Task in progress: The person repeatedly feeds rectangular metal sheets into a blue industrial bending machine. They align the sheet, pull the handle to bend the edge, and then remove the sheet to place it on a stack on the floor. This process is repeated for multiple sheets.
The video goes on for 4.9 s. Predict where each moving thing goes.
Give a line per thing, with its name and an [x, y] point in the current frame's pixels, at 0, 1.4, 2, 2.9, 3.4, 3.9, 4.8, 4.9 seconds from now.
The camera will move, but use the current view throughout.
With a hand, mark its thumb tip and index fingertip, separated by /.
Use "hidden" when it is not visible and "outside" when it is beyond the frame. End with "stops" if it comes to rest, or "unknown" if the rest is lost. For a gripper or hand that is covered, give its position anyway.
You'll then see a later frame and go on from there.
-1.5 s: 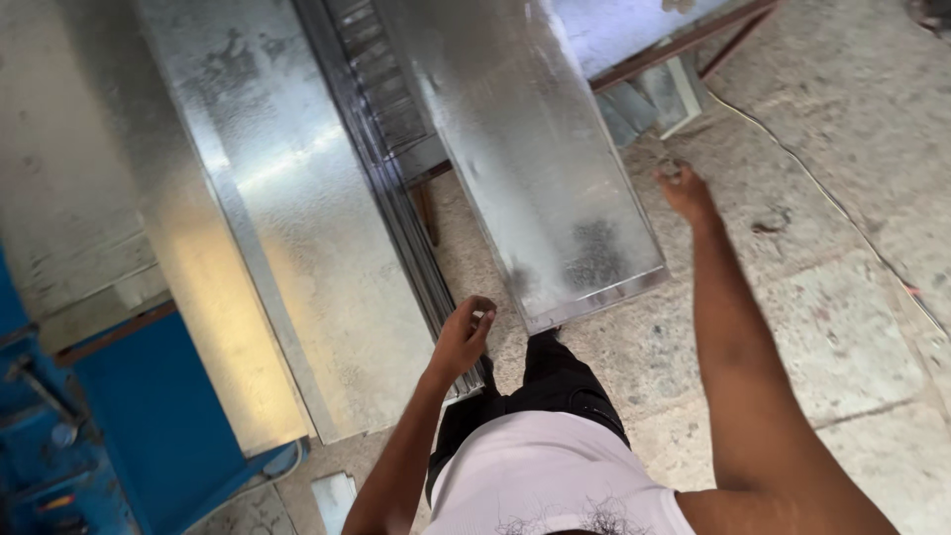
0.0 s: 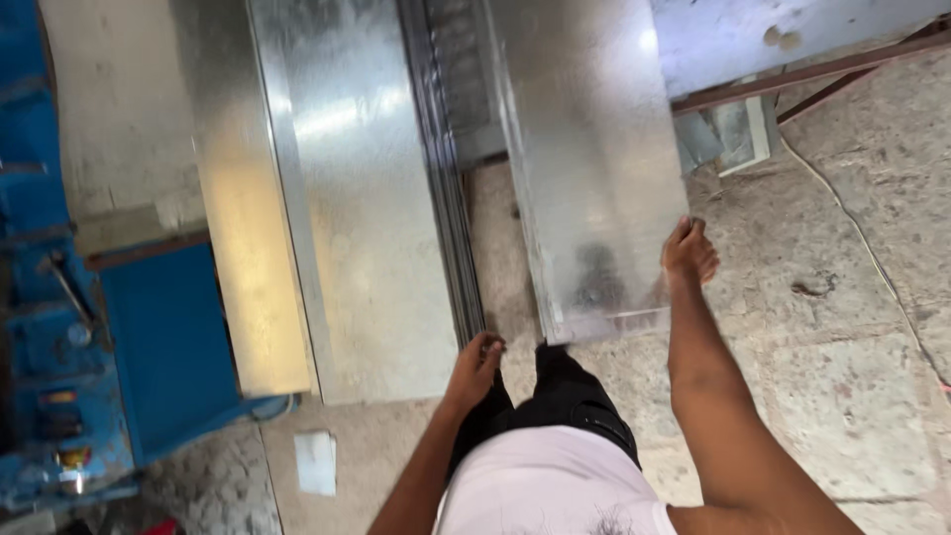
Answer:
long galvanized metal sheet: [238, 215] [238, 215] [216, 319] [66, 298] outside outside outside outside
left hand: [498, 345]/[500, 344] [253, 441]/[263, 432] [292, 376]/[302, 375] [161, 402]/[167, 407] [95, 412]/[97, 420] [48, 415]/[61, 417] [58, 406]/[72, 400] [53, 400]/[65, 396]
right hand: [680, 219]/[690, 223] [263, 400]/[272, 372] [260, 387]/[277, 367] [202, 340]/[224, 333] [92, 366]/[116, 363] [86, 355]/[93, 362] [107, 367]/[122, 358] [114, 370]/[128, 361]

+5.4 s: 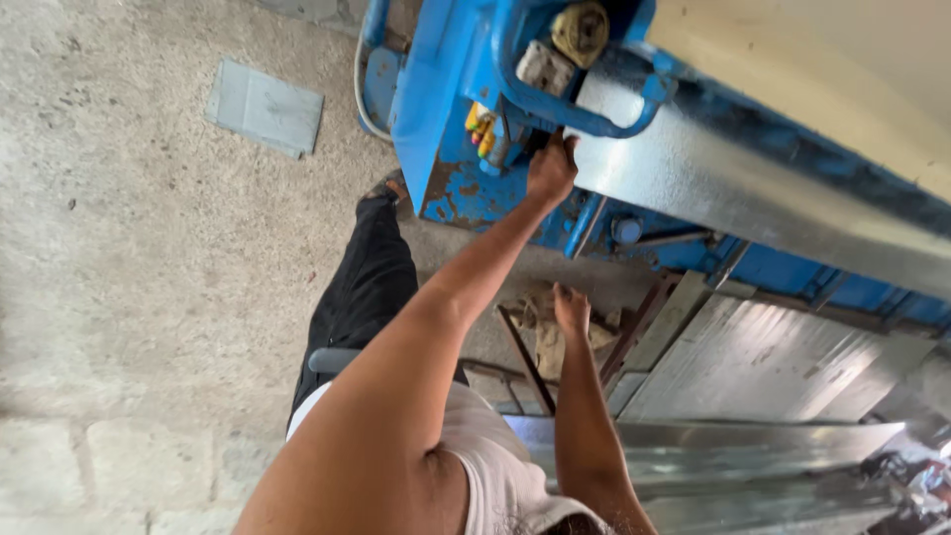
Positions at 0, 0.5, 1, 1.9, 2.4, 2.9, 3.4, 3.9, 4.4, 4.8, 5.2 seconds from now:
long galvanized metal sheet: [750, 189] [751, 195] [781, 205] [714, 174] [724, 170] [743, 176] [772, 196] [768, 210] [727, 291] [639, 432] outside
left hand: [575, 138]/[566, 130] [578, 141]/[568, 144] [569, 127]/[561, 130] [581, 124]/[560, 113] [592, 130]/[572, 115] [594, 149]/[567, 133] [594, 173]/[571, 153] [590, 174]/[574, 157] [549, 266]/[525, 269] [479, 405]/[472, 405] [507, 484]/[513, 459]
right hand: [555, 280]/[558, 282] [556, 273]/[553, 279] [561, 300]/[557, 298] [553, 335]/[546, 330] [569, 273]/[578, 257] [558, 264]/[555, 253] [572, 347]/[565, 337] [543, 343]/[537, 332] [535, 317]/[537, 303] [513, 425]/[512, 417] outside

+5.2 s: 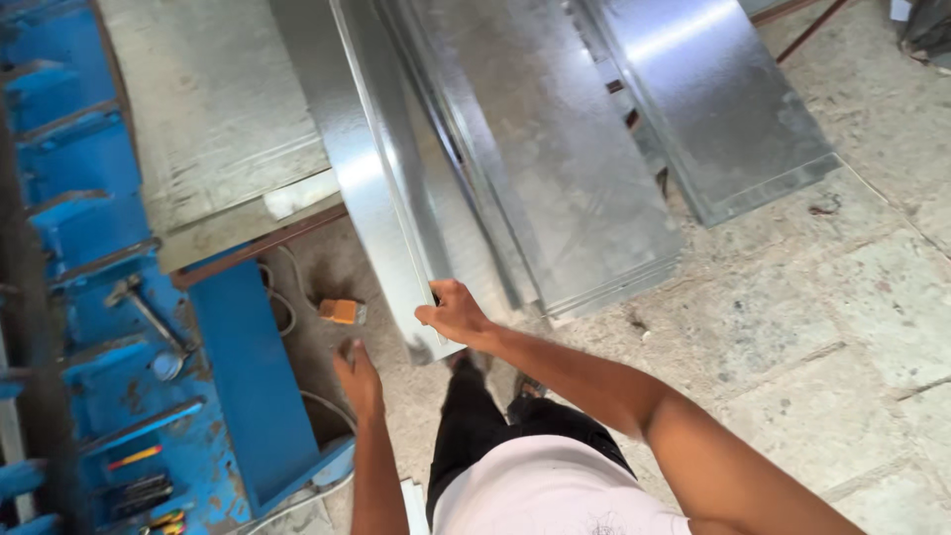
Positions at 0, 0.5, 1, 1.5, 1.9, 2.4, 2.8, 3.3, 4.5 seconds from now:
long galvanized metal sheet: [371, 163] [609, 87] [765, 87] [728, 143] [725, 152] [697, 144] stops
long galvanized metal sheet: [461, 238] [461, 238] [461, 238] [461, 238] [461, 238] [461, 238] [461, 238] [455, 254] [277, 219]
left hand: [359, 343]/[351, 339] [569, 195]/[582, 208] [739, 171]/[733, 183] [725, 229]/[710, 221] [765, 256]/[754, 255] [618, 356]/[613, 348] [485, 404]/[486, 397] [392, 431]/[400, 427] [231, 436]/[259, 432]
right hand: [422, 313]/[432, 314] [708, 169]/[723, 162] [906, 116]/[899, 113] [806, 136]/[823, 137] [783, 151]/[818, 132] [706, 187]/[706, 175] [480, 340]/[467, 315] [396, 340]/[416, 332] [194, 411]/[218, 397]

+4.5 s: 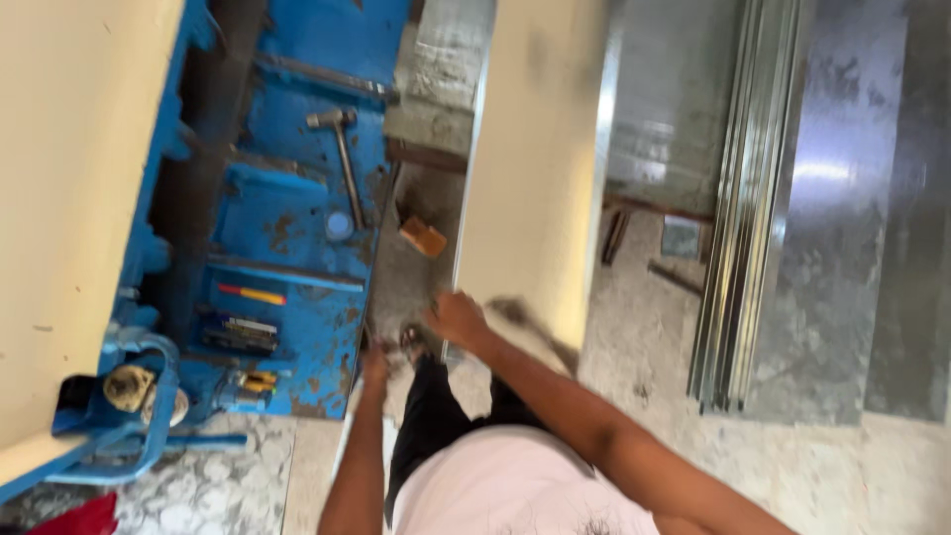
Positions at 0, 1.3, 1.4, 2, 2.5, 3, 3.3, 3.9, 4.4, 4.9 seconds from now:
long galvanized metal sheet: [542, 163] [460, 264] [458, 242] [398, 203] [333, 188] [305, 153] [289, 160] [257, 107] [249, 134] [249, 138]
left hand: [381, 333]/[398, 341] [437, 347]/[424, 354] [397, 335]/[386, 342] [298, 295]/[303, 314] [324, 328]/[331, 330] [269, 312]/[276, 314] [242, 295]/[256, 295] [233, 289]/[235, 290] [249, 300]/[260, 297] [250, 294]/[271, 288]
right hand: [420, 313]/[438, 309] [478, 321]/[472, 298] [481, 316]/[481, 296] [436, 282]/[437, 301] [362, 267]/[373, 286] [386, 276]/[390, 280] [408, 298]/[410, 296] [439, 307]/[443, 303] [419, 308]/[418, 304] [350, 284]/[347, 277]

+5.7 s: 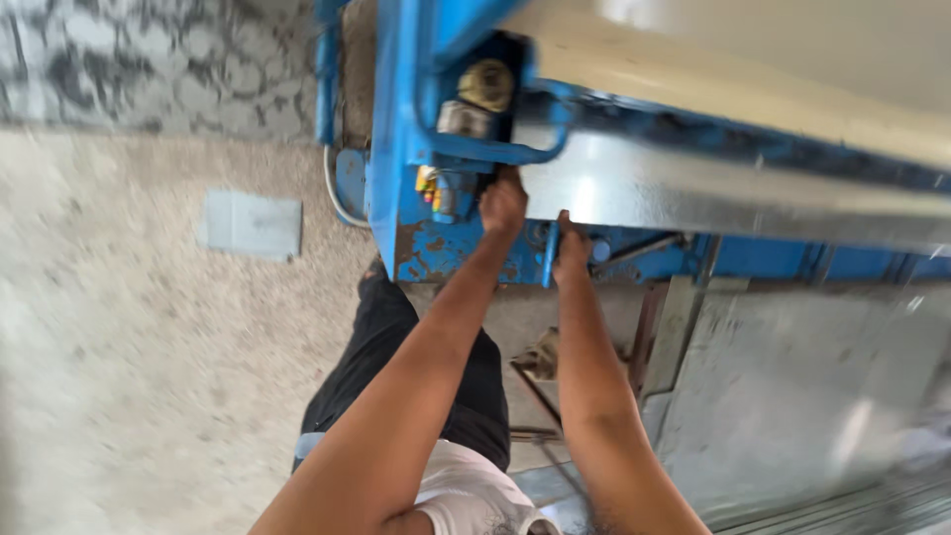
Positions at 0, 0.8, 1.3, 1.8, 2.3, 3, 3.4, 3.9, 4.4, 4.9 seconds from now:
long galvanized metal sheet: [713, 186] [586, 165] [586, 163] [594, 165] [599, 168] [617, 167] [662, 166] [684, 168] [693, 176] [694, 251]
left hand: [515, 171]/[512, 174] [488, 150]/[477, 160] [491, 146]/[479, 155] [494, 149]/[482, 151] [490, 147]/[476, 153] [510, 149]/[495, 141] [526, 158]/[508, 153] [533, 164]/[513, 157] [536, 163]/[515, 161] [519, 261]/[505, 264]
right hand: [565, 209]/[558, 214] [566, 215]/[567, 224] [573, 216]/[573, 224] [574, 217]/[574, 224] [575, 217]/[585, 220] [581, 242]/[579, 243] [548, 297]/[545, 295] [535, 297]/[530, 296] [529, 315]/[521, 312] [543, 311]/[538, 304]

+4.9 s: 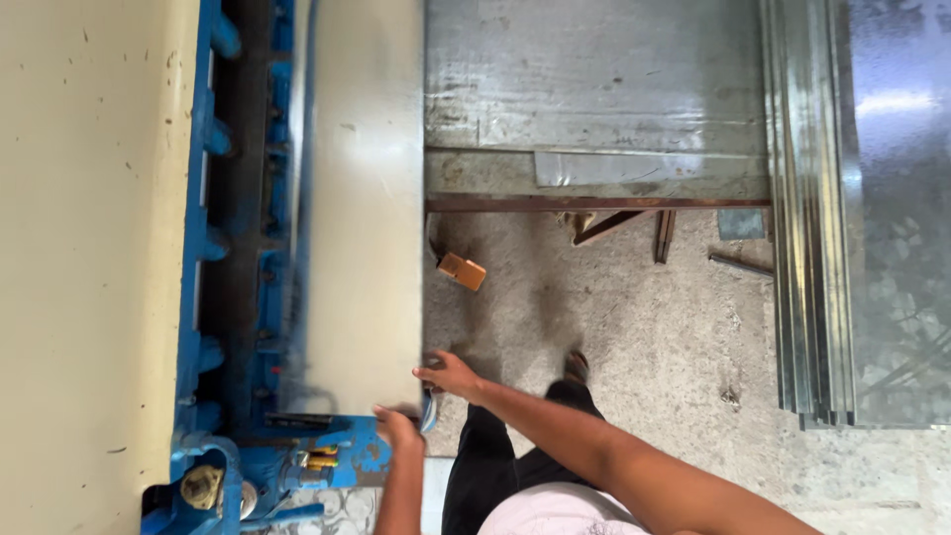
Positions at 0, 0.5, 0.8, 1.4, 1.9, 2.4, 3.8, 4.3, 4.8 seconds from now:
long galvanized metal sheet: [357, 201] [563, 188] [702, 201] outside outside outside outside outside outside
left hand: [370, 400]/[385, 394] [473, 424]/[502, 423] [572, 366]/[567, 367] [855, 328]/[825, 304] outside outside outside outside outside
right hand: [417, 370]/[423, 358] [595, 361]/[590, 354] [714, 385]/[709, 379] outside outside outside outside outside outside

